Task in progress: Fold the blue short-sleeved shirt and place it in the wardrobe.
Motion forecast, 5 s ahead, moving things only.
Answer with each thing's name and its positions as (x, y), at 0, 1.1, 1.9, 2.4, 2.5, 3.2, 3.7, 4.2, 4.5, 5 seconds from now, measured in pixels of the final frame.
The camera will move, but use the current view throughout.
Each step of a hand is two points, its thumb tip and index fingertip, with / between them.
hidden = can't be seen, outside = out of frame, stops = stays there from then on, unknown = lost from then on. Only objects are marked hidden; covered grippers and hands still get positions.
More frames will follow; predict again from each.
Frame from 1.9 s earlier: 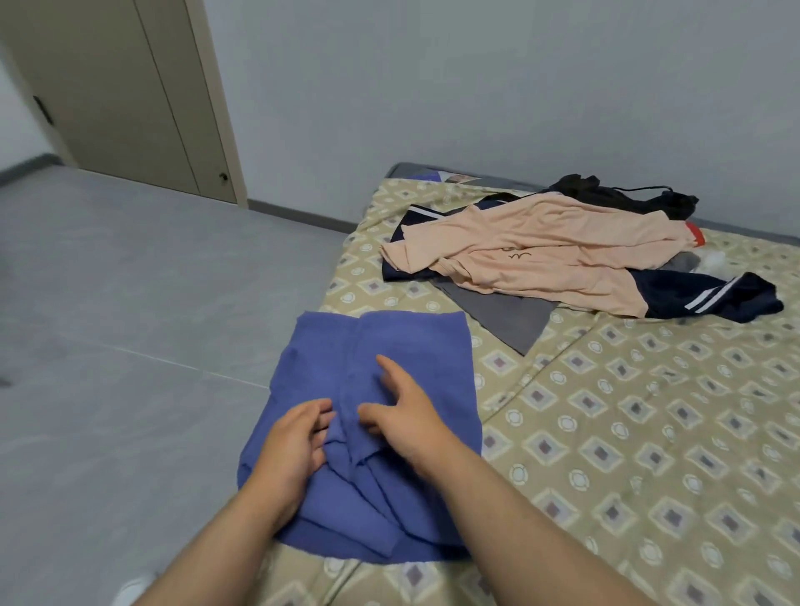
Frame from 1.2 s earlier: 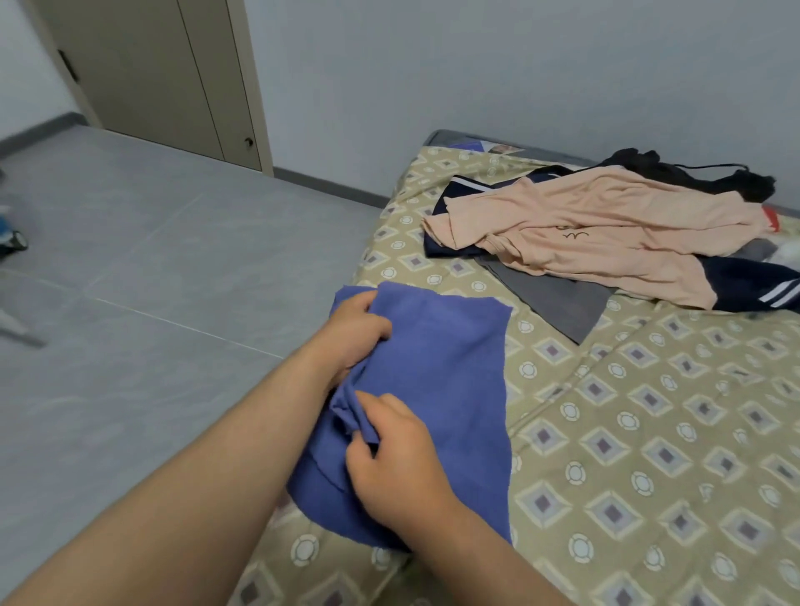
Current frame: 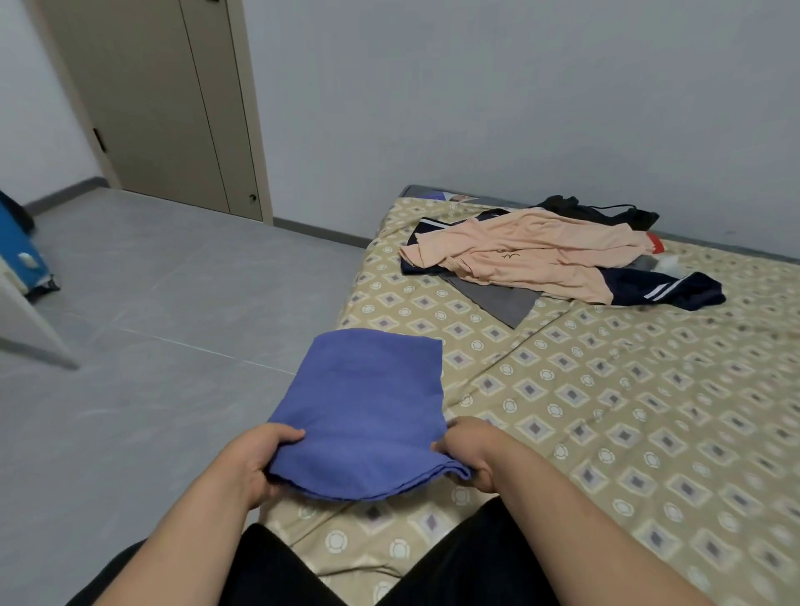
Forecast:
blue short-sleeved shirt: (366, 415) (380, 371) (360, 413) (354, 368) (336, 357) (32, 61) outside outside hidden hidden
left hand: (305, 440)/(307, 437) (352, 357)/(336, 350) (319, 377)/(323, 375) (302, 329)/(299, 319) (287, 323)/(283, 306) outside unknown
right hand: (436, 453)/(433, 445) (418, 363)/(431, 354) (405, 385)/(405, 386) (393, 338)/(389, 326) (380, 321)/(376, 310) outside outside unknown

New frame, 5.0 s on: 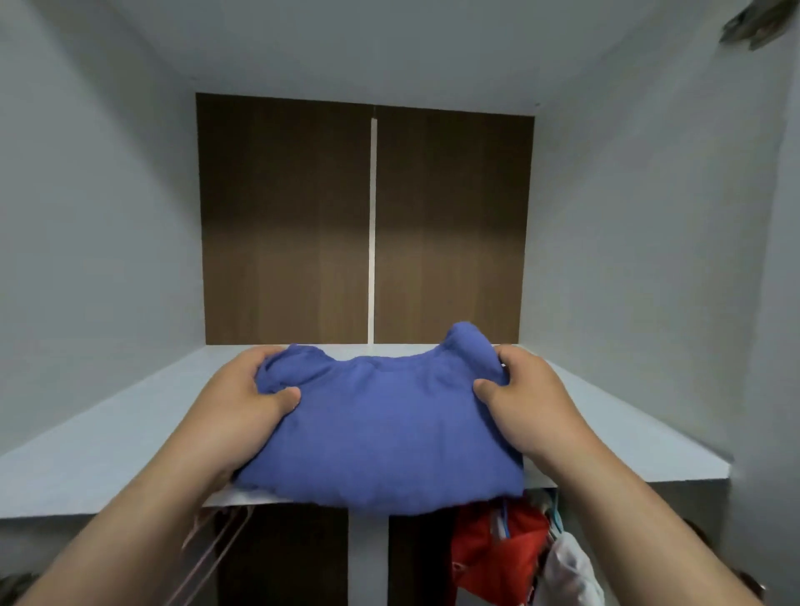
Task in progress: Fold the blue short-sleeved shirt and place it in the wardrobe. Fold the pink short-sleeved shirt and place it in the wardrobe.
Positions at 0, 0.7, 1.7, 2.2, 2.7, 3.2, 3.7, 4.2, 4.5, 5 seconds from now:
blue short-sleeved shirt: (385, 431) (451, 406) (493, 364) (491, 359) (502, 354) (502, 354) (502, 354) hidden hidden hidden
left hand: (290, 394)/(305, 355) (428, 407)/(421, 404) (481, 366)/(462, 353) (469, 363)/(460, 344) (477, 381)/(459, 373) (539, 449)/(521, 388) unknown
right hand: (487, 384)/(474, 381) (473, 403)/(473, 402) (524, 368)/(532, 359) (545, 362)/(548, 363) (556, 380)/(557, 351) (691, 487)/(686, 428) unknown

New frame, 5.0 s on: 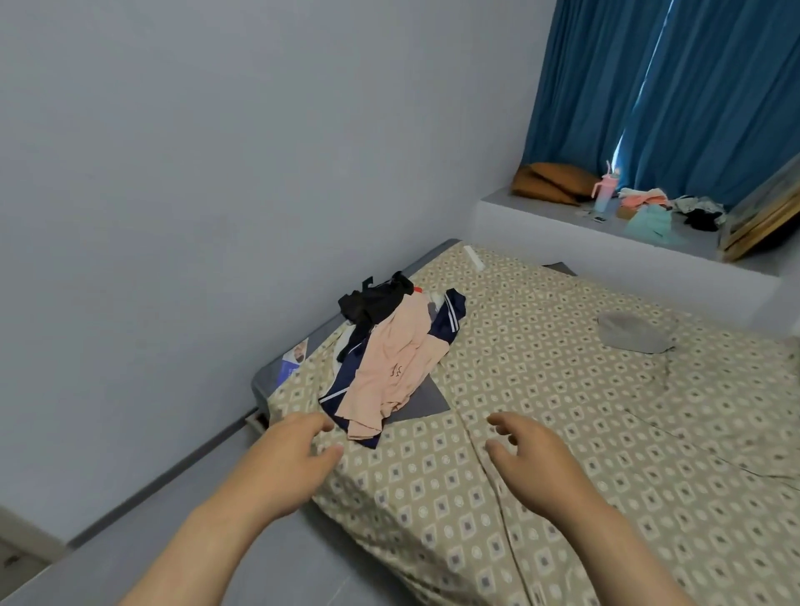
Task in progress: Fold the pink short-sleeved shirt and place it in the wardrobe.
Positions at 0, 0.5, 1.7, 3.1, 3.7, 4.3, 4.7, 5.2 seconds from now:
pink short-sleeved shirt with dog print: (392, 362) (392, 362) (390, 329) (424, 214) (424, 212) (385, 211) (381, 208) (441, 227)
left hand: (339, 440)/(336, 421) (358, 368)/(357, 366) (376, 345)/(384, 347) (415, 203)/(408, 201) (429, 177)/(434, 176) (393, 171)/(391, 167) (384, 163)/(397, 166) (411, 269)/(413, 269)
right hand: (487, 438)/(484, 412) (458, 375)/(458, 365) (386, 357)/(392, 354) (435, 163)/(433, 161) (439, 163)/(421, 167) (408, 197)/(407, 195) (398, 191)/(404, 196) (430, 131)/(435, 131)

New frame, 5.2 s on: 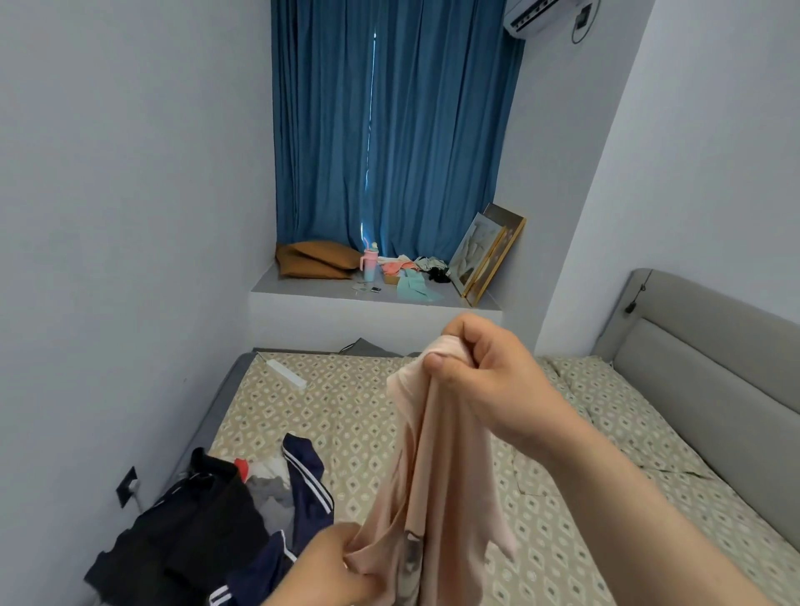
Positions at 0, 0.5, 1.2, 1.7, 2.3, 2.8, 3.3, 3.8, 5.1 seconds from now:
pink short-sleeved shirt with dog print: (438, 494) (505, 471) (674, 438) (786, 463) (707, 551) (653, 550) (638, 496) (684, 495) outside
left hand: (386, 584)/(377, 569) (374, 413)/(385, 426) (566, 299)/(560, 313) (688, 344)/(666, 341) (651, 437)/(652, 440) (617, 417)/(610, 422) (610, 339)/(608, 355) (663, 328)/(654, 318) (706, 566)/(693, 547)
right hand: (425, 360)/(442, 362) (619, 346)/(647, 357) (786, 364)/outside outside outside outside outside outside outside

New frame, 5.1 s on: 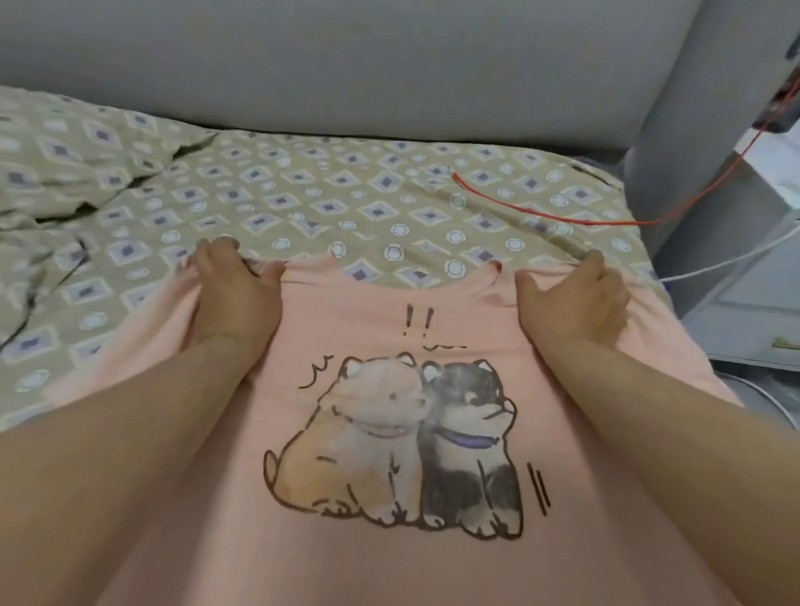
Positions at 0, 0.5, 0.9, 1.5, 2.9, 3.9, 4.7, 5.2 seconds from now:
pink short-sleeved shirt with dog print: (406, 469) (399, 549) outside (386, 541) (384, 504) outside hidden hidden
left hand: (275, 264)/(238, 254) (274, 510)/(253, 445) (189, 597)/(194, 584) (42, 353)/(65, 329) (157, 266)/(167, 269) outside unknown
right hand: (524, 272)/(593, 260) (532, 519)/(547, 440) outside/(380, 522) outside/(367, 542) outside/(358, 529) outside unknown

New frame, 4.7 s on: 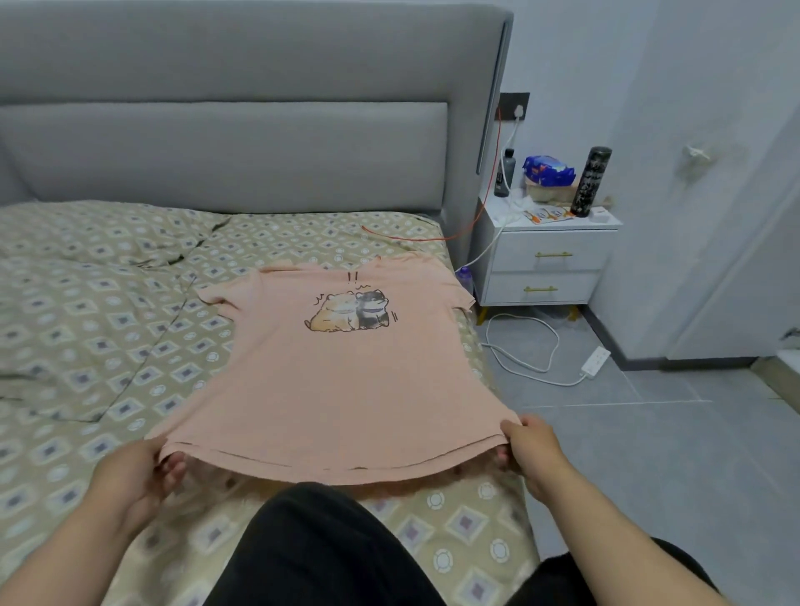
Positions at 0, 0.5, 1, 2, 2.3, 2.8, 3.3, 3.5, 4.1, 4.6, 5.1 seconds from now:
pink short-sleeved shirt with dog print: (344, 365) (346, 416) (339, 454) (342, 392) (348, 378) (346, 374) (350, 384) stops
right hand: (509, 431)/(503, 429) (579, 482)/(561, 486) (504, 474)/(494, 468) (296, 389)/(300, 363) (302, 408)/(306, 384) (302, 400)/(307, 385) (302, 410)/(308, 387) (302, 408)/(308, 386) stops

